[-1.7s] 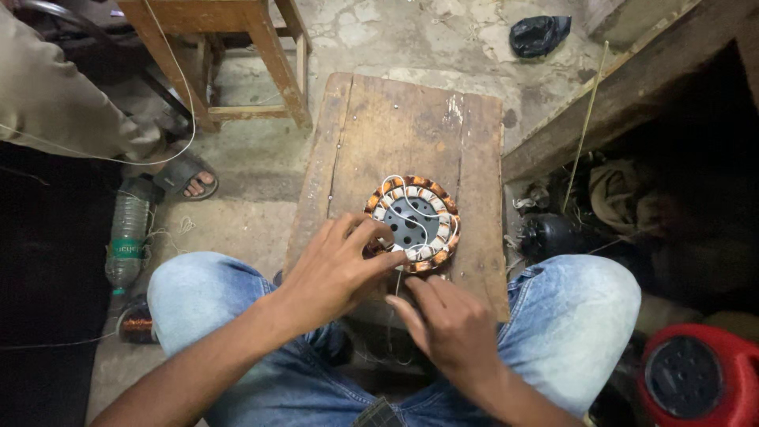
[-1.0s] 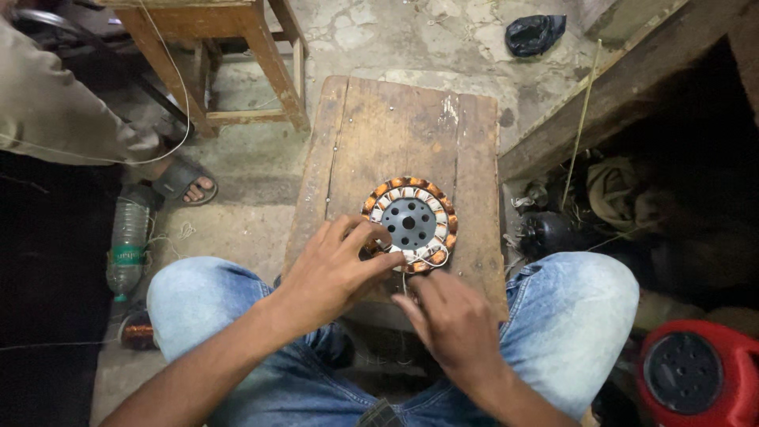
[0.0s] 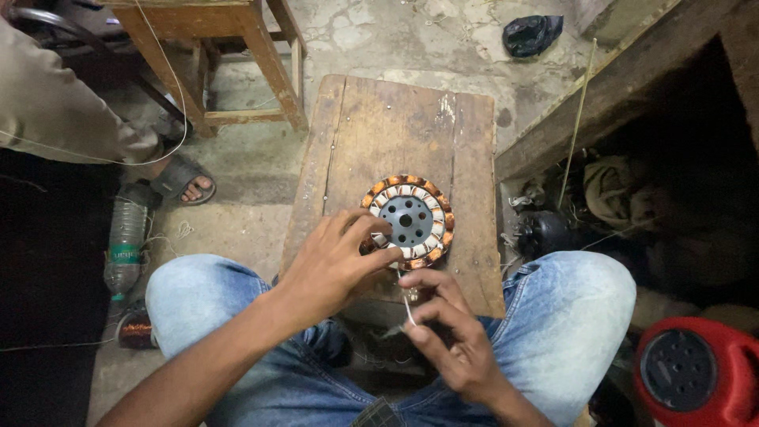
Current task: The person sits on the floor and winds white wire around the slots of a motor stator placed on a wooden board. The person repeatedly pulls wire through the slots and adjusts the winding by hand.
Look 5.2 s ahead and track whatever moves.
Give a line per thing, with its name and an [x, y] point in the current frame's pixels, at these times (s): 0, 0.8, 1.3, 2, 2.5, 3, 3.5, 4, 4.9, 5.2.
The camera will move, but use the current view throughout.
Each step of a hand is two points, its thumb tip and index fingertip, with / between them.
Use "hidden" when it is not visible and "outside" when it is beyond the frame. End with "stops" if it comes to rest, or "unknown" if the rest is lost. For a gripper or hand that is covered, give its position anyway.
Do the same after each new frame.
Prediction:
white wire: [408, 308] [405, 361] [385, 355] [295, 289] [286, 238] [289, 248] [276, 246] [343, 244] [312, 281] [308, 294]
left hand: [381, 276]/[397, 254] [388, 350]/[406, 328] [387, 388]/[380, 350] [263, 294]/[239, 263] [119, 204]/[140, 203] [334, 307]/[346, 300] [397, 331]/[399, 305] [353, 273]/[333, 241] [349, 422]/[364, 410] [397, 418]/[395, 406]
right hand: [414, 332]/[414, 330] [412, 399]/[424, 394] [451, 385]/[447, 371] [483, 317]/[482, 306] [508, 283]/[510, 268] [450, 309]/[449, 293] [427, 324]/[425, 307] [448, 297]/[443, 280] [543, 230]/[543, 212] [557, 209]/[553, 196]

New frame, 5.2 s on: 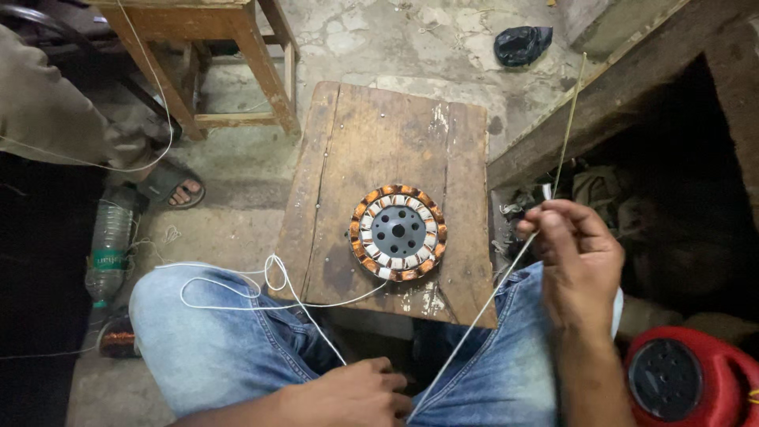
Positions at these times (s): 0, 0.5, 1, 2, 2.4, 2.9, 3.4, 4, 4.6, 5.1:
white wire: [299, 302] [270, 266] [266, 267] [267, 274] [266, 276] [264, 279] [272, 275] [300, 305] [363, 335] [368, 336]
left hand: outside/[386, 417] [398, 300]/[399, 256] [377, 273]/[374, 256] [385, 293]/[368, 283] [375, 296]/[367, 288] [368, 302]/[386, 278] [379, 337]/[381, 322] outside [329, 376]/[355, 395] [361, 417]/[368, 415]
right hand: [549, 219]/[545, 206] [441, 290]/[433, 269] [464, 253]/[469, 232] [436, 279]/[441, 273] [421, 274]/[428, 270] [407, 268]/[405, 256] [386, 367]/[386, 360] [394, 339]/[415, 311] [401, 371]/[414, 358] [400, 422]/[401, 410]

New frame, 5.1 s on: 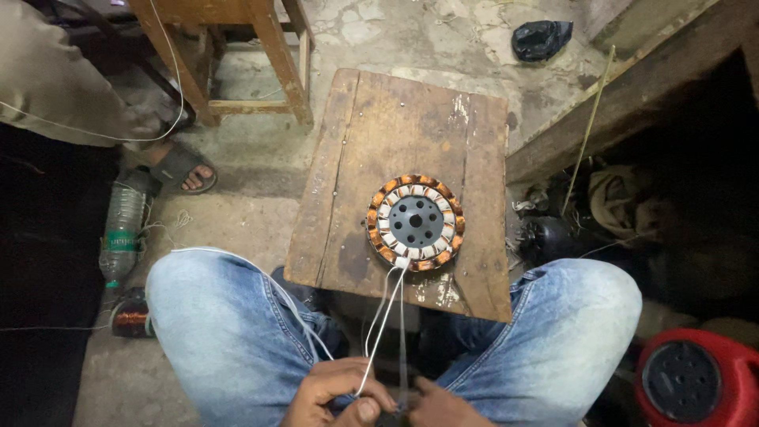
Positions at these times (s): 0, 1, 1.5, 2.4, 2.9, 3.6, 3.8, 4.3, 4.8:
white wire: [379, 326] [402, 340] [393, 340] [399, 346] [395, 316] [410, 234] [416, 219] [411, 231] [408, 232]
left hand: [374, 404]/[380, 403] outside outside outside [389, 370]/[404, 355] [352, 247]/[346, 203] [383, 255]/[392, 230] [394, 285]/[392, 264] [380, 294]/[390, 271]
right hand: [408, 413]/[409, 401] [415, 319]/[424, 301] [422, 403]/[414, 394] [415, 311]/[427, 291] [422, 420]/[424, 413] [416, 287]/[417, 279] [410, 252]/[423, 245] [409, 283]/[415, 276] [415, 251]/[420, 245]

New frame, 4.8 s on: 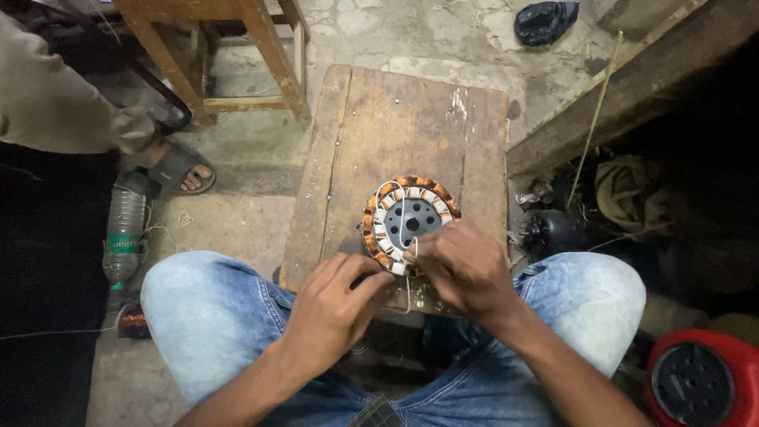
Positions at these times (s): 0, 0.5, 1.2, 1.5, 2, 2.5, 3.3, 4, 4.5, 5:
white wire: [406, 237] [401, 237] [392, 341] [408, 337] [405, 348] [383, 333] [402, 348] [388, 365] [301, 302] [301, 293]
left hand: [378, 301]/[388, 278] [383, 297]/[403, 263] [375, 291]/[404, 258] [373, 293]/[402, 260] [386, 287]/[402, 259] [368, 282]/[397, 256] [392, 394]/[387, 341] [387, 421]/[371, 351] [143, 309]/[111, 289] [181, 282]/[196, 265]
right hand: [413, 257]/[418, 251] [414, 252]/[425, 251] [409, 412]/[405, 388] [399, 317]/[421, 294] outside/[425, 423] [390, 407]/[387, 408] [438, 389]/[444, 377] [440, 393]/[437, 379] [507, 321]/[508, 305] [492, 318]/[494, 301]

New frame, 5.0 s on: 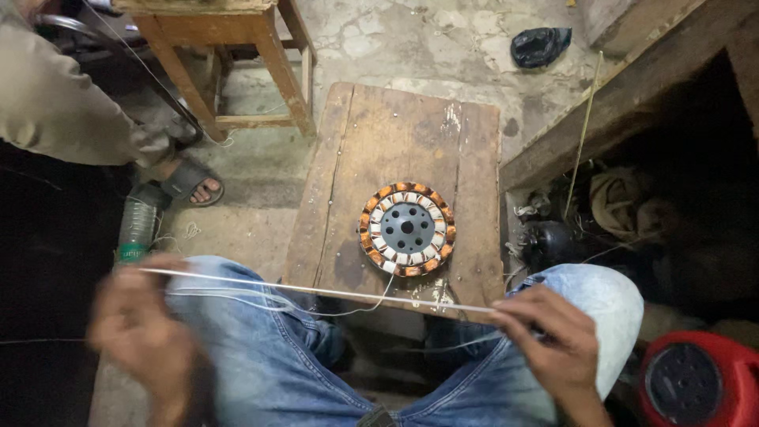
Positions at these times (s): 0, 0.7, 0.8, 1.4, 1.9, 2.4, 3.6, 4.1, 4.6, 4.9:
white wire: [302, 291] [288, 288] [282, 291] [348, 303] [251, 285] [255, 292] [246, 287] stops
left hand: [191, 279]/[206, 264] [174, 278]/[159, 259] [277, 297]/[239, 267] [312, 297]/[331, 307] [287, 310]/[308, 315] [357, 311]/[360, 296] [379, 312]/[378, 305] [379, 309]/[377, 308] [390, 303]/[378, 288] [374, 294]/[368, 286]
right hand: [485, 318]/[487, 301] [486, 312]/[485, 296] [462, 328]/[458, 310] [470, 312]/[471, 298] [483, 275]/[480, 260] [525, 253]/[516, 237] [420, 313]/[419, 301] [425, 310]/[427, 296] [431, 273]/[437, 268] [427, 268]/[432, 263]

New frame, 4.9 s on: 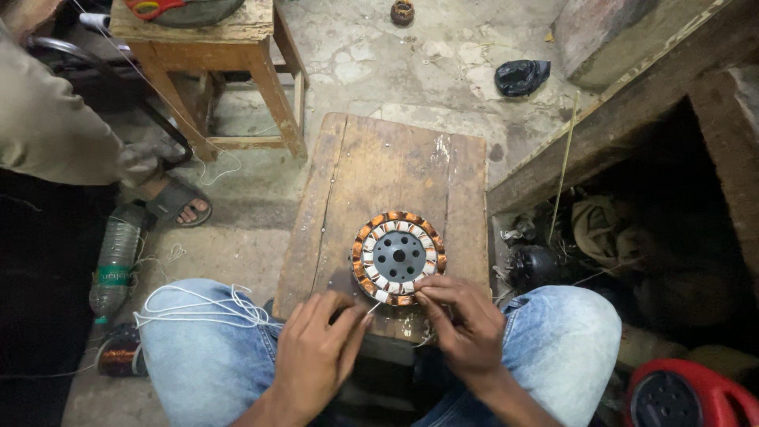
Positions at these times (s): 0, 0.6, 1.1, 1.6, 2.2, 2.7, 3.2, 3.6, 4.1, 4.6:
white wire: [243, 312] [246, 311] [244, 314] [245, 318] [359, 362] [351, 340] [376, 348] stops
left hand: [368, 322]/[362, 314] [364, 332]/[385, 303] [366, 330]/[380, 306] [376, 333]/[384, 313] outside/[388, 413] [347, 344]/[369, 347] [368, 385]/[381, 385] stops
right hand: [421, 296]/[425, 291] [403, 295]/[404, 283] [399, 295]/[400, 283] [400, 302]/[402, 289] outside/[377, 403] outside/[399, 419] [388, 338]/[396, 331] [398, 389]/[411, 379] outside/[404, 416] [392, 426]/[394, 416]

